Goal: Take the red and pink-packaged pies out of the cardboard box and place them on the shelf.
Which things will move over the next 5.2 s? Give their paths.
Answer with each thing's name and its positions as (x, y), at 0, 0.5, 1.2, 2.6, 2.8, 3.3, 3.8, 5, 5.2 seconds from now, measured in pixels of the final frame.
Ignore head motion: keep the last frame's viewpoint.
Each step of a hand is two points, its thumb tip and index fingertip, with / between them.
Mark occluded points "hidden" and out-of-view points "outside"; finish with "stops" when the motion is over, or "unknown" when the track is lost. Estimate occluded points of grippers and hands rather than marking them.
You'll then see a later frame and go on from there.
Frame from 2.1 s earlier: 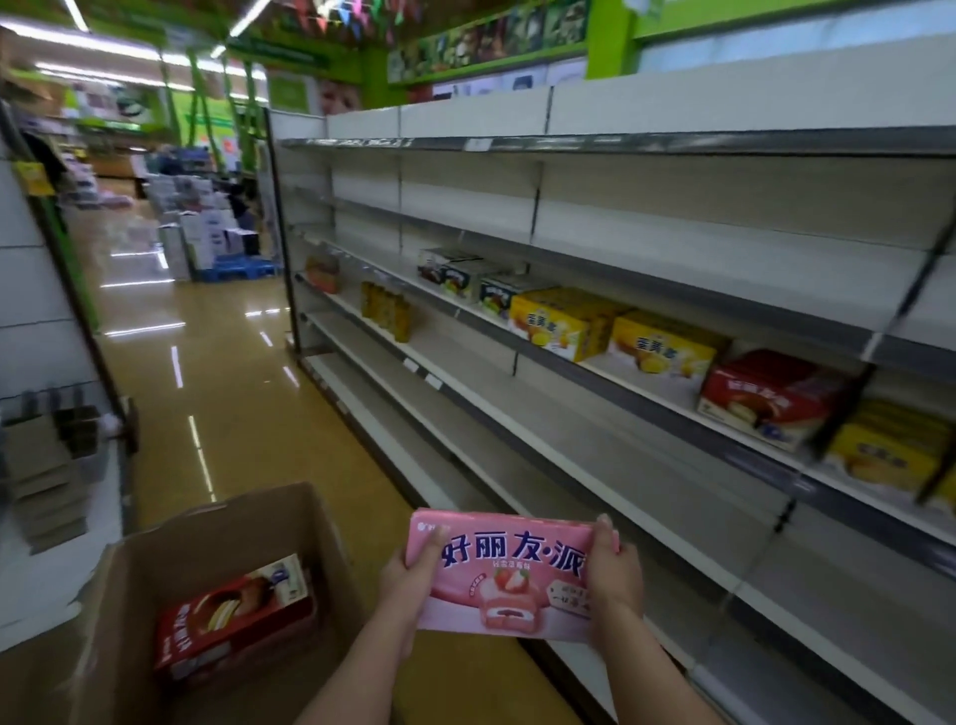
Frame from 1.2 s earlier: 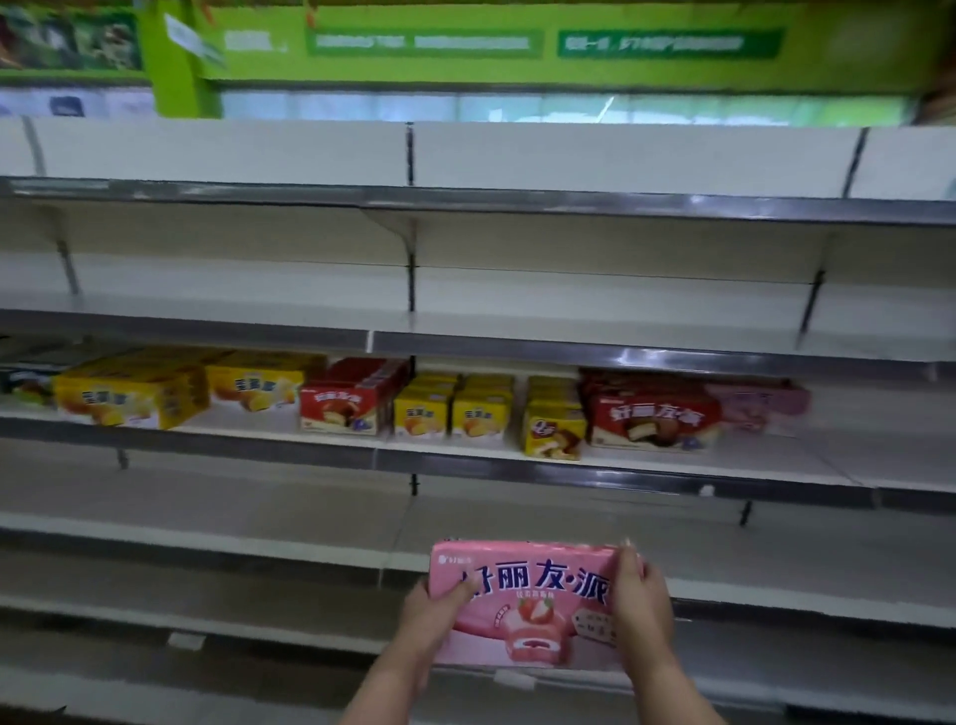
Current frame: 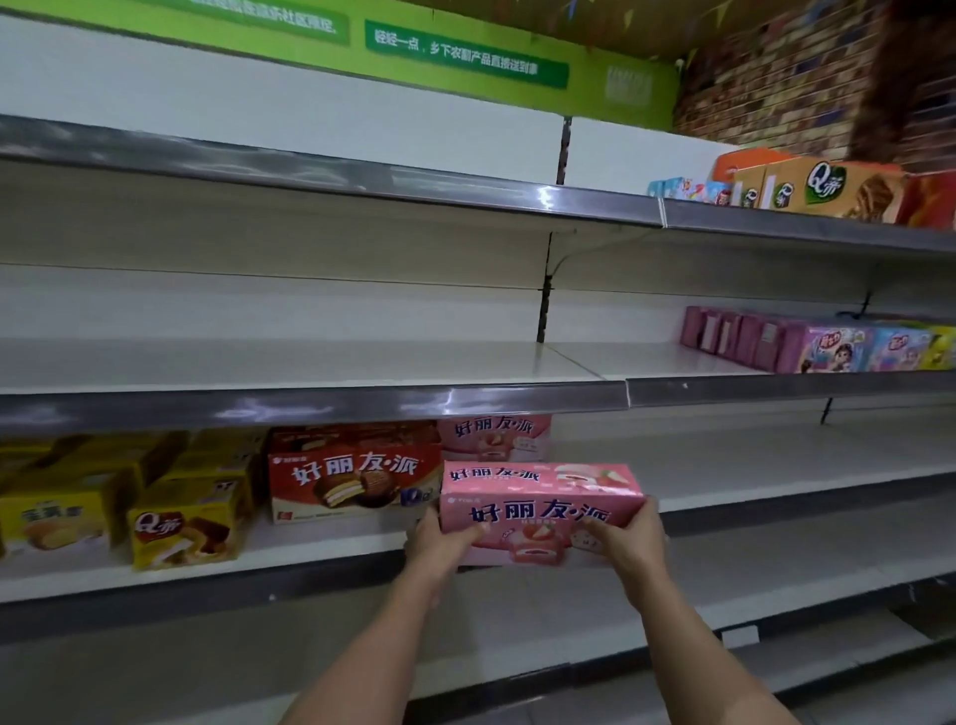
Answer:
pink strawberry pie box: (538, 517) (530, 488) (506, 473) (488, 454) (488, 454) (488, 454) hidden hidden hidden
left hand: (494, 527)/(462, 507) (509, 494)/(480, 482) (502, 479)/(474, 470) (421, 503)/(413, 515) (346, 577)/(332, 596) outside unknown
right hand: (569, 523)/(616, 505) (564, 478)/(598, 466) (547, 476)/(565, 470) (485, 495)/(485, 490) (442, 526)/(442, 516) outside unknown

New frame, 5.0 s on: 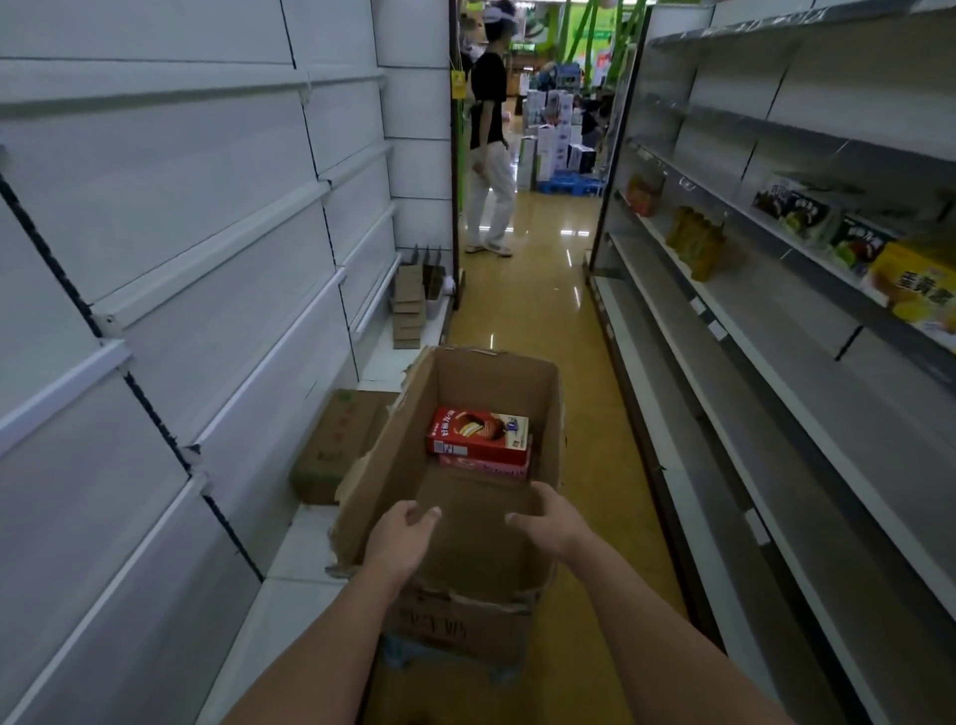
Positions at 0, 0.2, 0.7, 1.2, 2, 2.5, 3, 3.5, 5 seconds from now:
red chocolate pie box: (480, 435) (480, 435) (480, 435) (479, 432) (480, 453) (477, 443) (508, 424) (552, 429) hidden
left hand: (433, 504)/(415, 499) (431, 464)/(416, 456) (437, 430)/(422, 420) (453, 422)/(434, 418) (460, 439)/(427, 429) (467, 459)/(452, 426) (496, 428)/(483, 399) (524, 371)/(524, 371) outside
right hand: (505, 512)/(533, 478) (497, 472)/(523, 445) (481, 442)/(507, 421) (500, 438)/(516, 428) (511, 432)/(535, 449) (494, 427)/(518, 435) (518, 367)/(528, 412) (562, 382)/(555, 408) unknown

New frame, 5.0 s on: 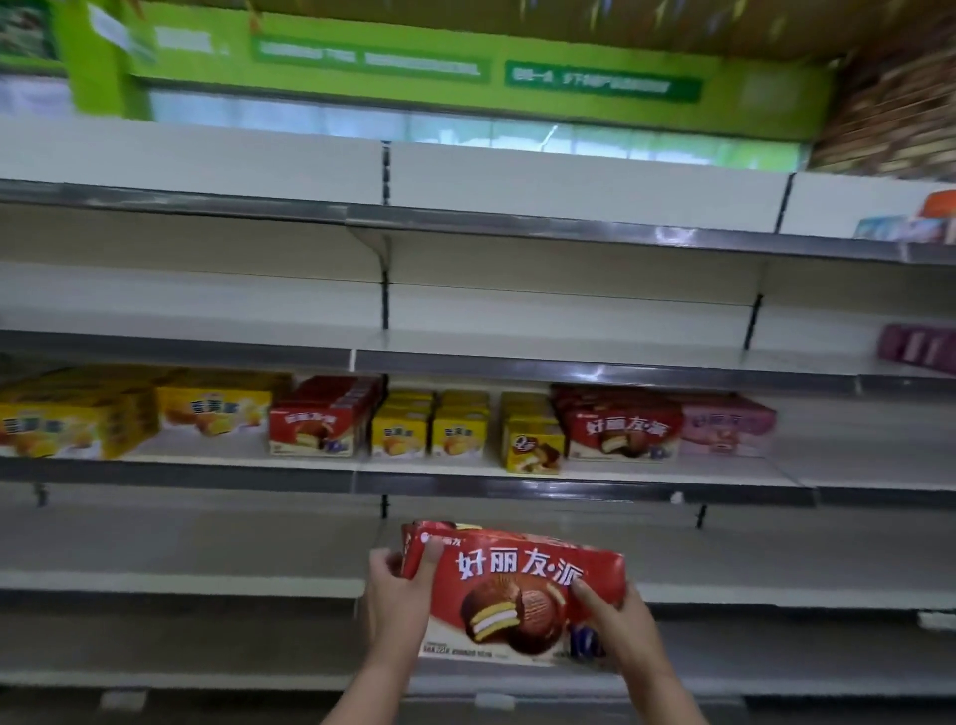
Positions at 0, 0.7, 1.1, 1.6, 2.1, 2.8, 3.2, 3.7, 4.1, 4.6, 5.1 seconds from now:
red chocolate pie box: (515, 598) (696, 492) (672, 450) (648, 443) (649, 439) (668, 445) (668, 445) hidden hidden hidden hidden
left hand: (440, 539)/(414, 556) (634, 460)/(604, 473) (626, 432)/(594, 438) (610, 424)/(577, 430) (614, 427)/(581, 429) (576, 510)/(559, 524) (473, 643)/(445, 674) outside unknown
right hand: (555, 583)/(579, 580) (731, 484)/(756, 481) (711, 451)/(723, 443) (683, 444)/(689, 442) (681, 445)/(688, 443) (662, 499)/(656, 491) (579, 580)/(565, 564) outside outside outside outside

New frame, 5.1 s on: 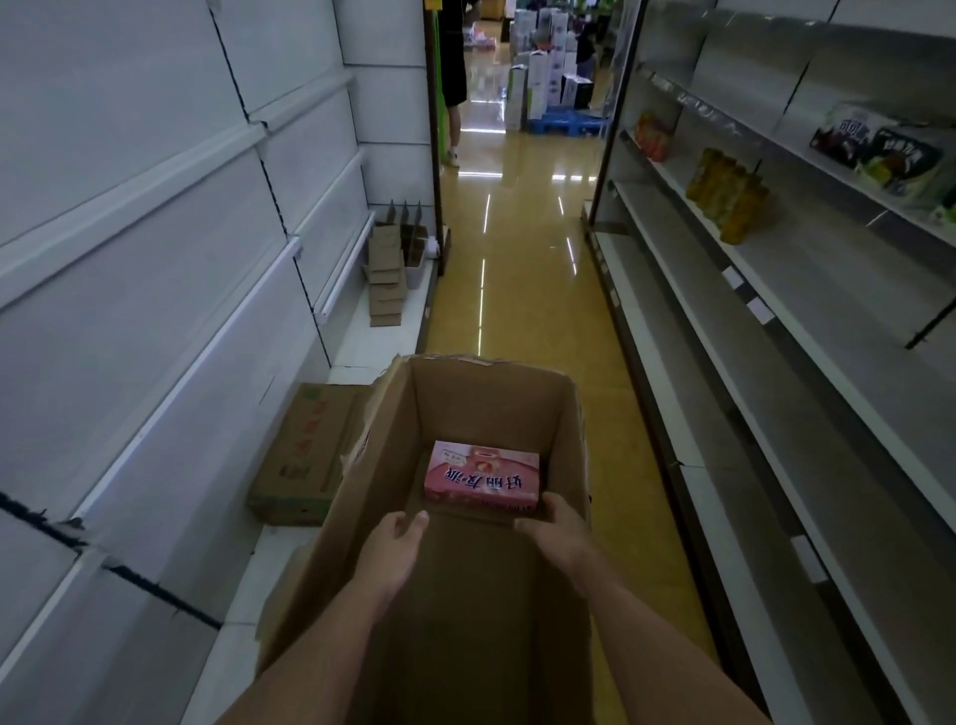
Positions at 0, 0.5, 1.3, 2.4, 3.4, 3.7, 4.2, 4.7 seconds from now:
pink strawberry pie box: (482, 477) (481, 471) (483, 489) (502, 506) (732, 552) (914, 668) hidden hidden
left hand: (421, 509)/(404, 509) (438, 476)/(427, 476) (441, 475)/(431, 478) (480, 423)/(454, 420) (639, 456)/(558, 437) (861, 595)/(807, 562) unknown
right hand: (518, 520)/(534, 491) (494, 471)/(511, 460) (499, 480)/(532, 470) (517, 468)/(501, 495) (948, 639)/(911, 617) outside unknown

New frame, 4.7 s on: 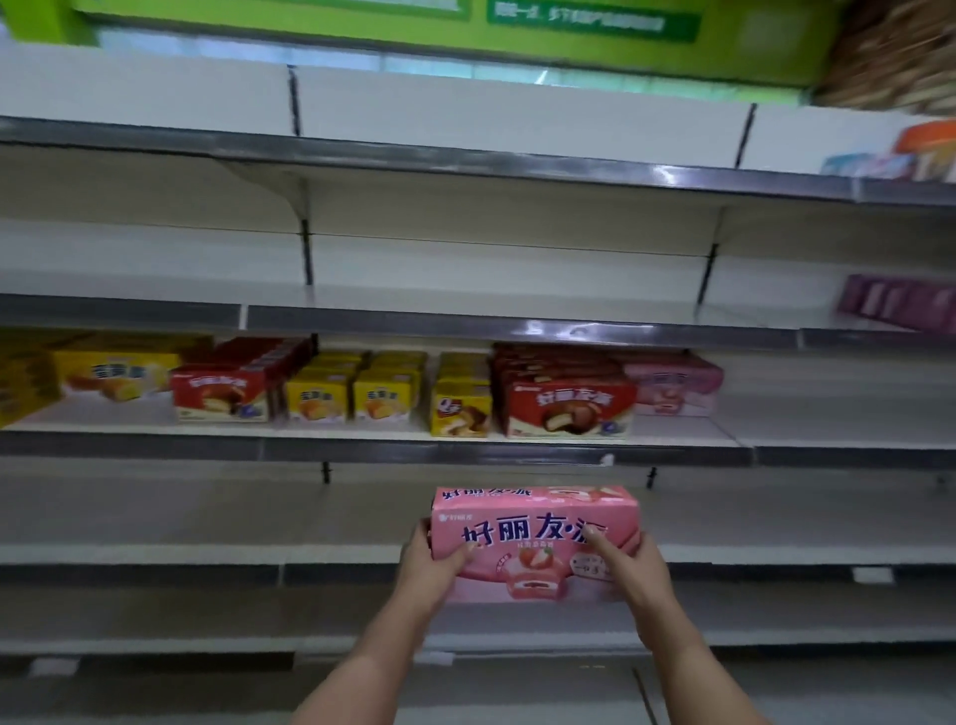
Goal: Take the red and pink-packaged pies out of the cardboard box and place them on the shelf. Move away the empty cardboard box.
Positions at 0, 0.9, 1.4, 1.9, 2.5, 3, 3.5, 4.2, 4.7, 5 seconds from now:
pink strawberry pie box: (535, 544) (714, 438) (731, 415) (716, 410) (690, 397) (695, 394) (702, 395) (702, 395) hidden hidden
left hand: (477, 548)/(456, 524) (664, 431)/(643, 417) (688, 421)/(654, 411) (690, 416)/(650, 408) (682, 406)/(632, 396) (675, 412)/(642, 407) (659, 431)/(636, 428) (545, 472)/(518, 471) (340, 616)/(300, 629) outside
right hand: (576, 532)/(597, 536) (745, 445)/(761, 455) (757, 418)/(773, 423) (739, 413)/(746, 419) (720, 403)/(721, 405) (718, 404)/(720, 400) (712, 413)/(708, 410) (608, 437)/(601, 430) (438, 540)/(437, 523) (254, 688)/(252, 649)

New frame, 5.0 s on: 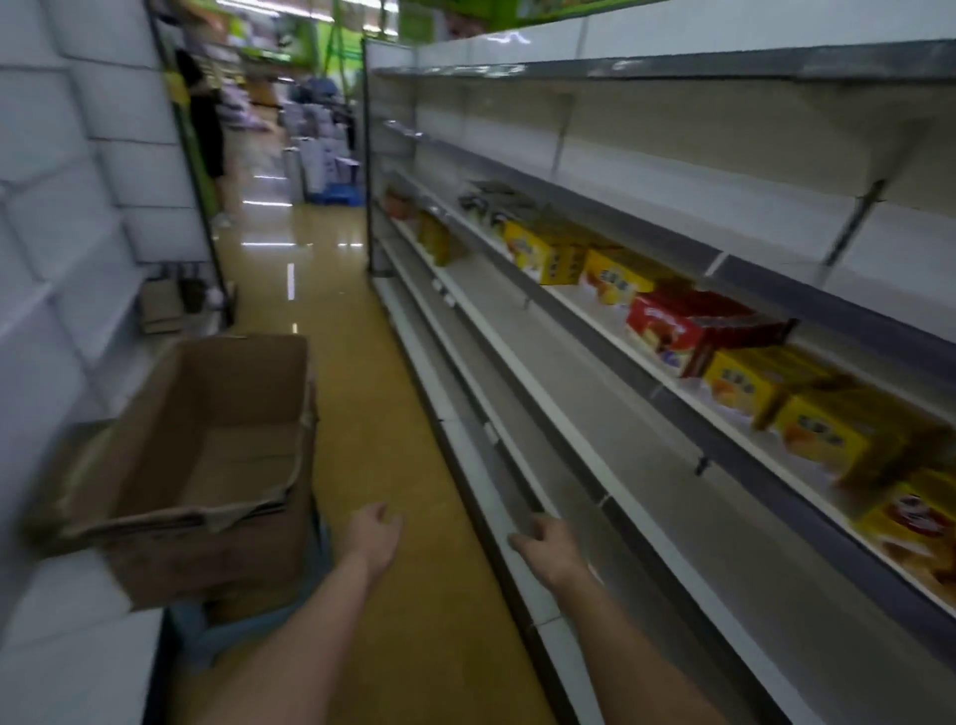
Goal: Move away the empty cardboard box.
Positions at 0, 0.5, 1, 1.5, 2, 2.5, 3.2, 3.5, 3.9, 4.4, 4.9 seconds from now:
open cardboard box: (209, 463) (209, 463) (209, 463) (210, 447) (228, 443) (251, 445) (362, 393) (380, 376) (366, 347) (354, 322) (351, 294)
left hand: (399, 513)/(386, 507) (226, 476)/(212, 481) (108, 438)/(98, 442) (99, 446)/(84, 431) (132, 449)/(132, 448) (172, 434)/(171, 431) (303, 387)/(300, 388) (327, 370)/(322, 370) (320, 338)/(315, 339) (313, 312)/(310, 313) (318, 283)/(314, 283)
right hand: (510, 528)/(531, 509) (361, 452)/(373, 434) (274, 423)/(294, 414) (285, 430)/(303, 414) (296, 431)/(312, 415) (316, 417)/(323, 404) (419, 364)/(421, 354) (430, 348)/(433, 339) (412, 323)/(414, 318) (393, 300)/(395, 296) (386, 275)/(388, 273)

